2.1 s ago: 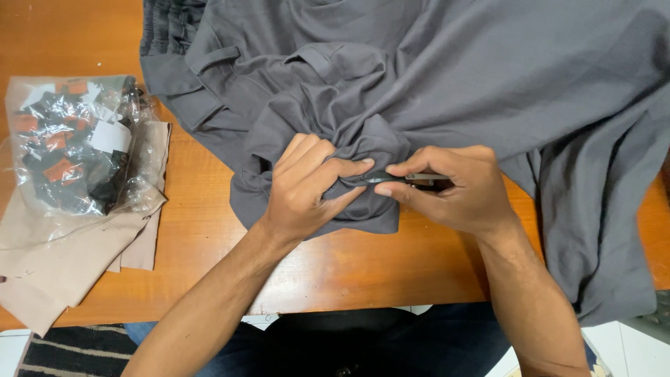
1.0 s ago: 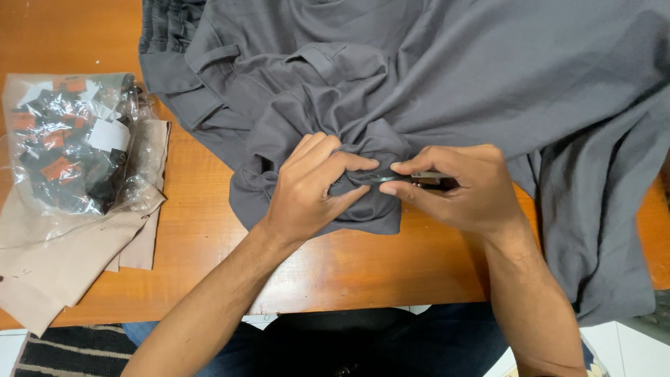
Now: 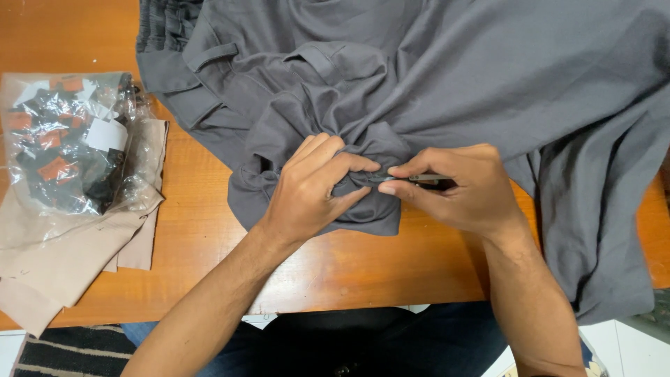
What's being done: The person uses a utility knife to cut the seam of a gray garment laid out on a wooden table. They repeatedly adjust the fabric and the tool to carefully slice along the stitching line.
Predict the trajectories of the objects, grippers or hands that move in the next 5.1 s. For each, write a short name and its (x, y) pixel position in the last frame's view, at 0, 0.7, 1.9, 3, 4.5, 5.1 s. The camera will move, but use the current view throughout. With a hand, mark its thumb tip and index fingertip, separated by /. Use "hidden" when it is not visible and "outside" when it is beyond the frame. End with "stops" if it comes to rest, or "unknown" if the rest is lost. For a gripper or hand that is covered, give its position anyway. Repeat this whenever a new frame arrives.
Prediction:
gray trousers: (418, 97) (424, 99) (424, 99) (424, 102) (432, 105) (441, 111)
small black metal cutting tool: (411, 179) (435, 175) (457, 152) (461, 170) (425, 145) (429, 139)
left hand: (372, 176)/(371, 169) (376, 179)/(371, 165) (371, 171)/(367, 164) (380, 176)/(367, 152) (323, 225)/(293, 235) (416, 363)/(391, 347)
right hand: (391, 184)/(400, 178) (403, 192)/(417, 171) (420, 170)/(431, 138) (410, 195)/(410, 167) (393, 147)/(407, 151) (399, 137)/(406, 140)

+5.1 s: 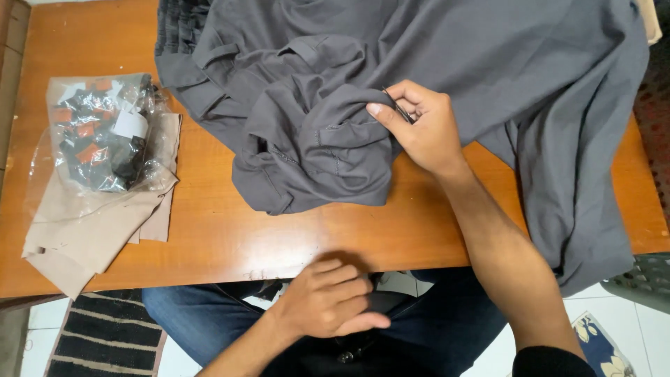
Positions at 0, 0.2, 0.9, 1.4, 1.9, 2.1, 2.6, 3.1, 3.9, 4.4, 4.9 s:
gray trousers: (407, 82) (409, 85) (399, 82) (388, 72) (386, 72) (385, 69) (382, 68) stops
small black metal cutting tool: (399, 108) (400, 110) (395, 114) (395, 116) (388, 129) (391, 144) (386, 124) (380, 136) (375, 137) stops
left hand: (391, 302)/(370, 290) (404, 265)/(367, 204) (365, 145)/(353, 115) (323, 129)/(334, 106) (323, 144)/(337, 110) (339, 146)/(340, 121) (337, 141)/(336, 130) (335, 138)/(339, 125) (337, 141)/(341, 130) stops
right hand: (372, 107)/(379, 110) (372, 110)/(379, 112) (371, 113)/(372, 115) (366, 123)/(368, 106) (356, 139)/(359, 130) (356, 137)/(359, 133) (378, 128)/(373, 109) (357, 140)/(360, 127) (353, 142)/(357, 132) stops

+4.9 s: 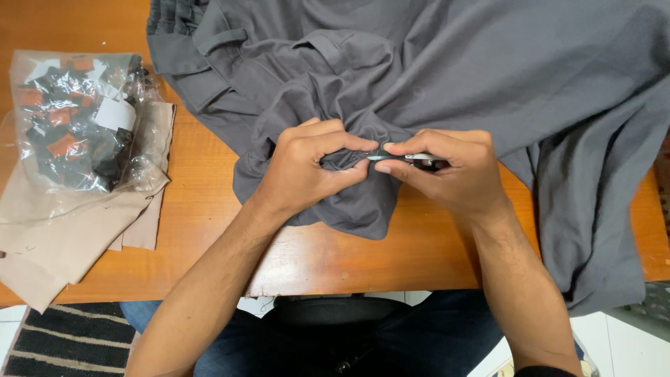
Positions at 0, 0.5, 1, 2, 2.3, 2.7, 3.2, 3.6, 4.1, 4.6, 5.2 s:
left hand: (367, 159)/(375, 147) (368, 163)/(376, 148) (368, 163)/(378, 152) (370, 166)/(379, 154) (372, 168)/(380, 154) stops

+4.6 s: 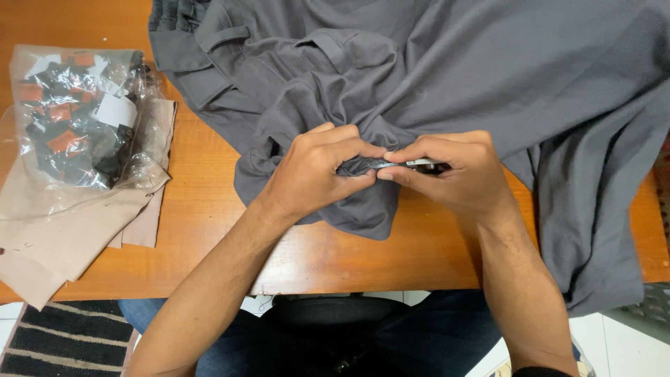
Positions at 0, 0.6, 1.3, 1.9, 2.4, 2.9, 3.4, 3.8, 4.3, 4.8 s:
small black metal cutting tool: (409, 164) (415, 165) (461, 197) (424, 158) (418, 195) (412, 204) (419, 193) (416, 199) (423, 193) (422, 205)
left hand: (376, 172)/(383, 156) (375, 171)/(382, 156) (379, 168)/(387, 152) (371, 174)/(383, 150) (385, 155)/(375, 145) (380, 163)/(377, 154) (383, 166)/(388, 156) stops
right hand: (386, 169)/(389, 162) (388, 170)/(393, 160) (431, 227)/(431, 206) (394, 176)/(403, 152) (399, 161)/(403, 165) (399, 170)/(402, 168) (385, 175)/(395, 163) (394, 167)/(387, 173) (385, 188)/(390, 169) (385, 215)/(394, 211)

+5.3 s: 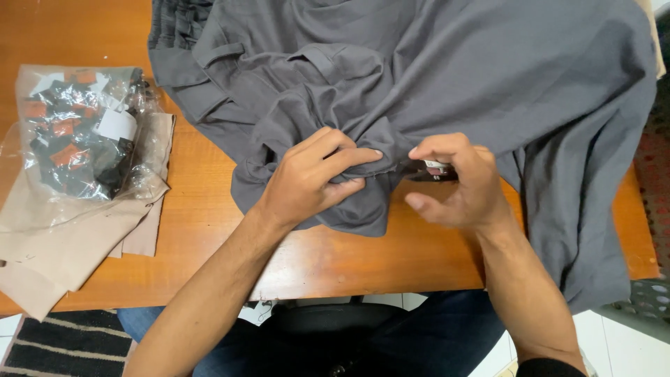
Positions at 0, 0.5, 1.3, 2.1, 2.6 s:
small black metal cutting tool: (428, 171) (398, 182) (385, 182) (414, 179) (392, 179)
right hand: (403, 195)/(413, 156) (395, 178)/(398, 172) (387, 177)/(391, 177) (392, 182)/(399, 161) (392, 177)/(395, 169)

